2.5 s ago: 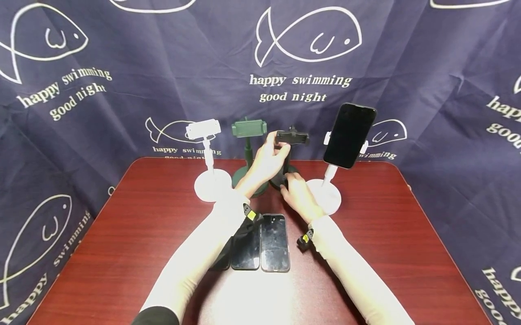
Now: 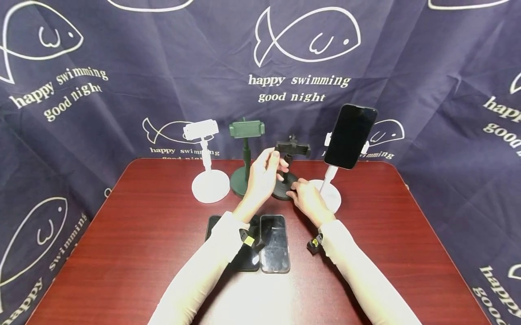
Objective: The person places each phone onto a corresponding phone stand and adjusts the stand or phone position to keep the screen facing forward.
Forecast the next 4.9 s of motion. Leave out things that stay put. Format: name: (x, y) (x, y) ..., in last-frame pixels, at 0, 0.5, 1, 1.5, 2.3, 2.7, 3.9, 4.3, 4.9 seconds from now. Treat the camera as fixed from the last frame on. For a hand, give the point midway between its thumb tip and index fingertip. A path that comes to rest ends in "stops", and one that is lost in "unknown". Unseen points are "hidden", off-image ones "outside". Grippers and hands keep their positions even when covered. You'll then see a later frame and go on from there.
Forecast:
left hand: (285, 151) (285, 153) (286, 156) (285, 157) (286, 158) (283, 160) (276, 198) (276, 205) (275, 216)
right hand: (295, 194) (296, 195) (295, 197) (295, 197) (295, 197) (295, 197) (295, 225) (300, 244) (293, 255)

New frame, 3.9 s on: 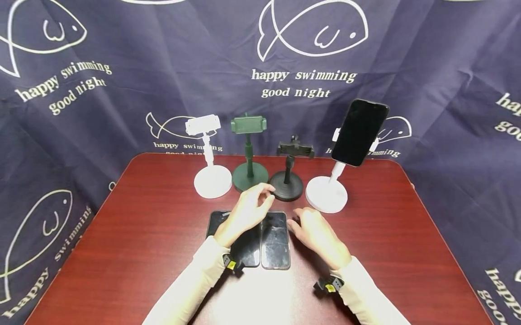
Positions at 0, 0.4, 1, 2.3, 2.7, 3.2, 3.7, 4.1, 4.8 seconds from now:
phone in a lavender case: (275, 240) (275, 240) (275, 240) (275, 241) (275, 240) (275, 239) (275, 238) (271, 224) (267, 208)
left hand: (278, 195) (278, 202) (277, 213) (276, 223) (278, 222) (279, 214) unknown
right hand: (297, 223) (302, 241) (294, 253) (289, 270) (288, 268) (290, 260) (289, 255) (281, 241) (278, 226)

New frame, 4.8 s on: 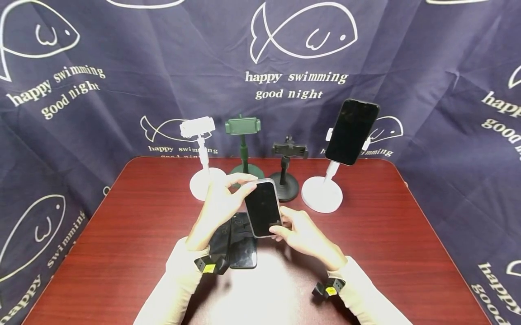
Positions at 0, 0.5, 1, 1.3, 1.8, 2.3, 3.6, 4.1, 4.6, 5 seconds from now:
phone in a lavender case: (263, 208) (263, 201) (266, 178) (271, 176) (273, 174) (272, 176) (273, 178) (273, 178) (273, 178) (281, 171)
left hand: (260, 183) (261, 183) (266, 186) (269, 187) stops
right hand: (274, 226) (278, 224) (273, 197) (278, 197) (278, 197) (277, 199) (291, 202) (286, 201) (285, 197) (294, 188)

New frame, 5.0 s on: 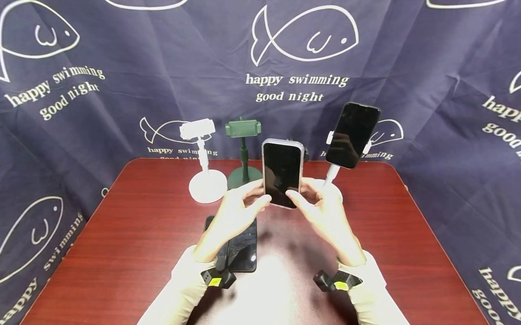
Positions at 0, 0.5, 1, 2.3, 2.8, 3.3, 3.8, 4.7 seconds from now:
black phone stand: (300, 155) (300, 155) (300, 155) (284, 188) (284, 187) (284, 189) stops
phone in a lavender case: (282, 173) (301, 161) (301, 160) (293, 152) stops
left hand: (273, 191) (277, 189) (280, 160) (283, 153) (284, 152) (287, 155) stops
right hand: (294, 191) (310, 179) (308, 177) (302, 171) (305, 164) (306, 164) (310, 162) (311, 165)

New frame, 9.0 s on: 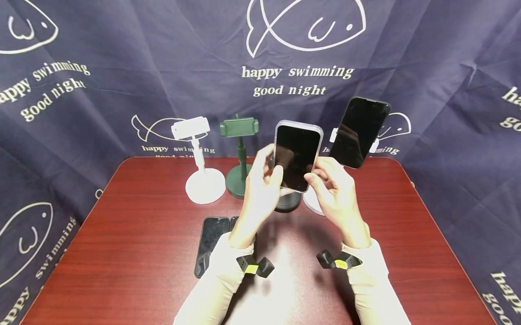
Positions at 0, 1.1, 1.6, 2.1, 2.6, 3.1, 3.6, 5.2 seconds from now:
right hand: (312, 171) (313, 166) (312, 172) (318, 172) (325, 170) stops

